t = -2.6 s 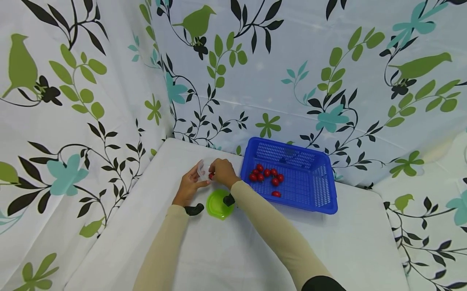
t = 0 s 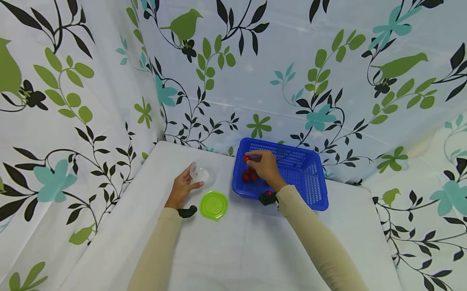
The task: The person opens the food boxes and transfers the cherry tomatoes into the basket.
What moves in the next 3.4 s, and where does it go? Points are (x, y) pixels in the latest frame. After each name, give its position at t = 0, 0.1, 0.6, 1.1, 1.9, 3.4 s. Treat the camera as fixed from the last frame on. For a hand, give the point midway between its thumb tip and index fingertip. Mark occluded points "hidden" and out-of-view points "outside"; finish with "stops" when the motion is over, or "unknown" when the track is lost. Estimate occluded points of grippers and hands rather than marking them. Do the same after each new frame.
red cherry tomato: (247, 159) (250, 159) (265, 163) (277, 171) (279, 178) (278, 181)
right hand: (242, 159) (246, 159) (262, 164) (274, 171) (275, 177) (273, 177)

